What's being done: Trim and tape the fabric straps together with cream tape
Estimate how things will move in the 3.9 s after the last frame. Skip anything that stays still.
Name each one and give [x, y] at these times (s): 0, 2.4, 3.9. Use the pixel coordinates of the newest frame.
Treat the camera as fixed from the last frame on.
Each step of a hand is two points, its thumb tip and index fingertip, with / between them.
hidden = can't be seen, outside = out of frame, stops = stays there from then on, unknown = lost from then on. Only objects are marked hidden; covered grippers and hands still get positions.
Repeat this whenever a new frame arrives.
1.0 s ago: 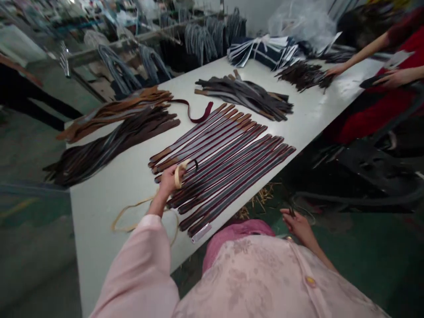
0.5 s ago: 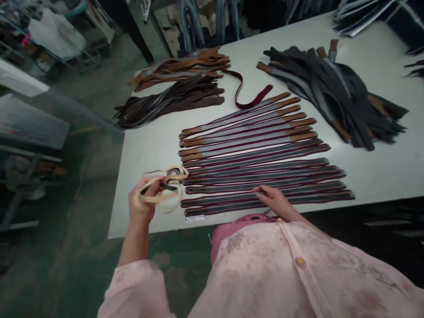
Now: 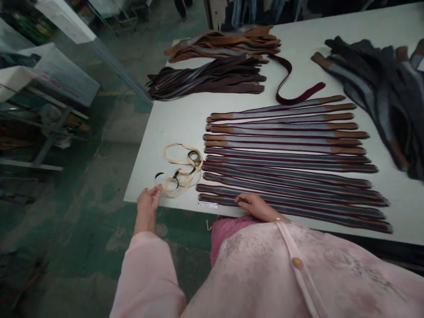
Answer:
small metal thread snips: [244, 201] [305, 240] [310, 241]
left hand: [155, 188]/[148, 185] [267, 262]/[263, 259] unknown
right hand: [240, 204]/[235, 204] [297, 246]/[295, 246] [300, 244]/[298, 243]

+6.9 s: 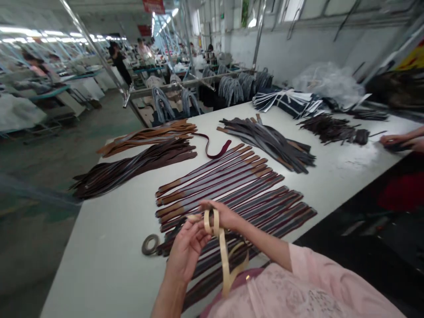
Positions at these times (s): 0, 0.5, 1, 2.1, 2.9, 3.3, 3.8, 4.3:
tape roll with loose cream backing strip: [151, 245] [156, 236] [160, 233] [166, 228] [180, 219] [179, 219] [188, 211] [185, 207]
small metal thread snips: hidden [314, 190] [353, 218] hidden hidden hidden [279, 197] [280, 164]
left hand: [200, 225]/[200, 217] [163, 222]/[165, 219] [173, 218]/[176, 217] unknown
right hand: [205, 226]/[201, 209] [300, 194]/[299, 191] [340, 212]/[337, 203] [260, 203]/[258, 206] [275, 193]/[269, 190] [264, 200]/[262, 198] [270, 199]/[272, 203] [274, 165]/[274, 168]

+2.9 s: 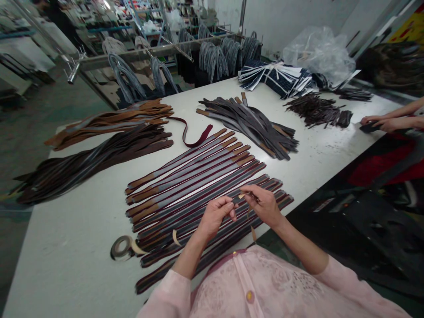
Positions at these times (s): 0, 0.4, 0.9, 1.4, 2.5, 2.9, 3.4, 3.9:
tape roll with loose cream backing strip: [121, 247] [123, 244] [138, 231] [143, 218] [200, 193] [140, 213] [160, 205] [142, 214]
small metal thread snips: hidden hidden [252, 200] [259, 156] hidden hidden hidden hidden
left hand: [234, 204]/[238, 207] [223, 206]/[227, 208] [237, 214]/[238, 218] [211, 196]/[206, 199] [201, 178]/[200, 184] [200, 180]/[199, 186] [160, 200]/[158, 204] [151, 207]/[149, 212]
right hand: [247, 198]/[241, 195] [236, 204]/[233, 202] [242, 203]/[244, 207] [253, 158]/[253, 161] [251, 152]/[254, 151] [231, 163]/[233, 163] [229, 166]/[234, 166] [227, 168]/[234, 166]

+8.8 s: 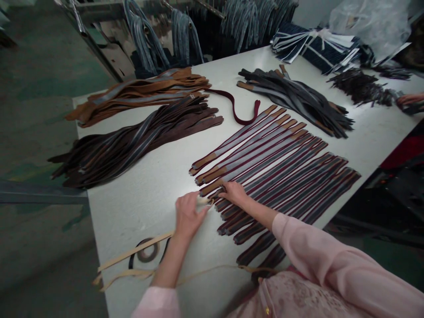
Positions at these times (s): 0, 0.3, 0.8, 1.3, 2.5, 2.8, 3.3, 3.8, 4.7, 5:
tape roll with loose cream backing strip: [147, 250] [148, 248] [151, 249] [150, 250] [153, 250] [153, 251] [191, 232] [220, 220] [202, 216] [202, 213]
grey maroon-edged strap with tan ends: [264, 163] [264, 163] [264, 163] [264, 163] [263, 166] [266, 167] [266, 169] [281, 171] stops
grey maroon-edged strap with tan ends: [258, 158] [258, 158] [258, 158] [258, 158] [258, 158] [258, 158] [258, 158] [258, 158] [286, 153] [295, 146]
grey maroon-edged strap with tan ends: [255, 154] [255, 154] [255, 154] [255, 154] [255, 154] [255, 154] [255, 154] [255, 154] [277, 146] [280, 144]
left hand: [210, 206]/[204, 194] [213, 199]/[213, 199] [200, 204]/[203, 205] [198, 202]/[202, 204] [210, 199]/[213, 200] [228, 205]/[232, 205] [252, 187]/[253, 188] [256, 179]/[254, 179] [245, 168]/[244, 169] [242, 162]/[242, 164]
right hand: [220, 195]/[224, 190] [219, 196]/[224, 191] [218, 196]/[225, 189] [221, 192]/[223, 186] [232, 188]/[230, 183] [267, 175]/[261, 174] [292, 153]/[288, 154] [317, 137]/[309, 137] [296, 136]/[289, 135] [289, 130]/[283, 131]

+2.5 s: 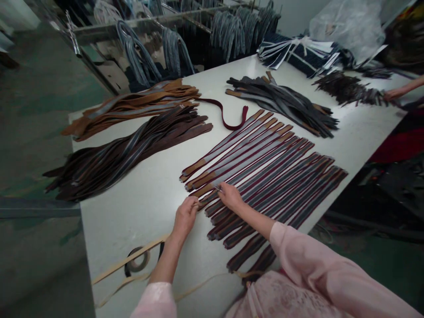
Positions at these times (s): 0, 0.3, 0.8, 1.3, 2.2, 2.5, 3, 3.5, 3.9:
tape roll with loose cream backing strip: [138, 259] [139, 260] [174, 239] [200, 226] [185, 223] [185, 220] [182, 221] [189, 212] [178, 225]
grey maroon-edged strap with tan ends: [250, 170] [254, 171] [255, 173] [270, 174] stops
grey maroon-edged strap with tan ends: [246, 163] [246, 163] [246, 163] [246, 163] [270, 156] [276, 150] stops
grey maroon-edged strap with tan ends: [243, 157] [243, 157] [243, 157] [243, 157] [262, 150] [264, 148] [273, 142] stops
grey maroon-edged strap with tan ends: [238, 154] [238, 154] [238, 154] [238, 154] [238, 154] [244, 152] [246, 153] [247, 150] [253, 148]
grey maroon-edged strap with tan ends: [235, 150] [235, 150] [235, 150] [235, 150] [235, 150] [235, 150] [235, 150] [235, 150] [247, 144]
left hand: [197, 206]/[200, 206] [216, 210]/[219, 210] [239, 191]/[240, 192] [242, 183]/[241, 184] [232, 173]/[231, 174] [229, 167]/[229, 169] [227, 166]/[227, 168] [233, 156]/[234, 159] [237, 165]/[237, 167]
right hand: [220, 193]/[219, 188] [254, 178]/[248, 178] [278, 156]/[274, 156] [302, 139]/[295, 139] [282, 138]/[275, 138] [275, 133]/[270, 134] [275, 133]/[271, 134] [260, 136]/[254, 136] [240, 151]/[239, 150]

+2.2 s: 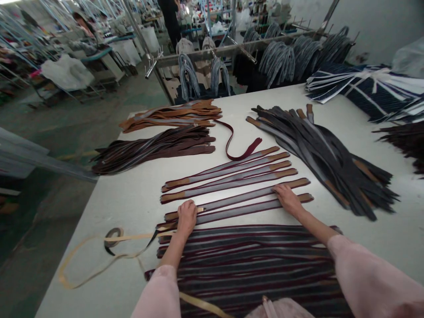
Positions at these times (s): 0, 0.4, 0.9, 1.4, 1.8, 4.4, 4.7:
tape roll with loose cream backing strip: [114, 238] [115, 236] [117, 234] [123, 230] [114, 235] outside outside
grey maroon-edged strap with tan ends: [238, 211] [250, 219] stops
grey maroon-edged strap with tan ends: [238, 199] [237, 198] [248, 208] stops
grey maroon-edged strap with tan ends: [232, 185] [230, 189] [232, 191] [232, 189] [239, 190] [238, 197] [238, 197]
grey maroon-edged strap with tan ends: [230, 179] [230, 179] [230, 179] [230, 179] [237, 181] [234, 189] [234, 189]
left hand: [196, 208]/[198, 208] [197, 201]/[198, 202] [200, 197]/[200, 200] [210, 190]/[211, 193] [208, 201]/[209, 203] outside outside
right hand: [279, 193]/[272, 189] [273, 183]/[268, 182] [273, 183]/[269, 182] [248, 181]/[243, 177] [223, 188]/[223, 185] unknown

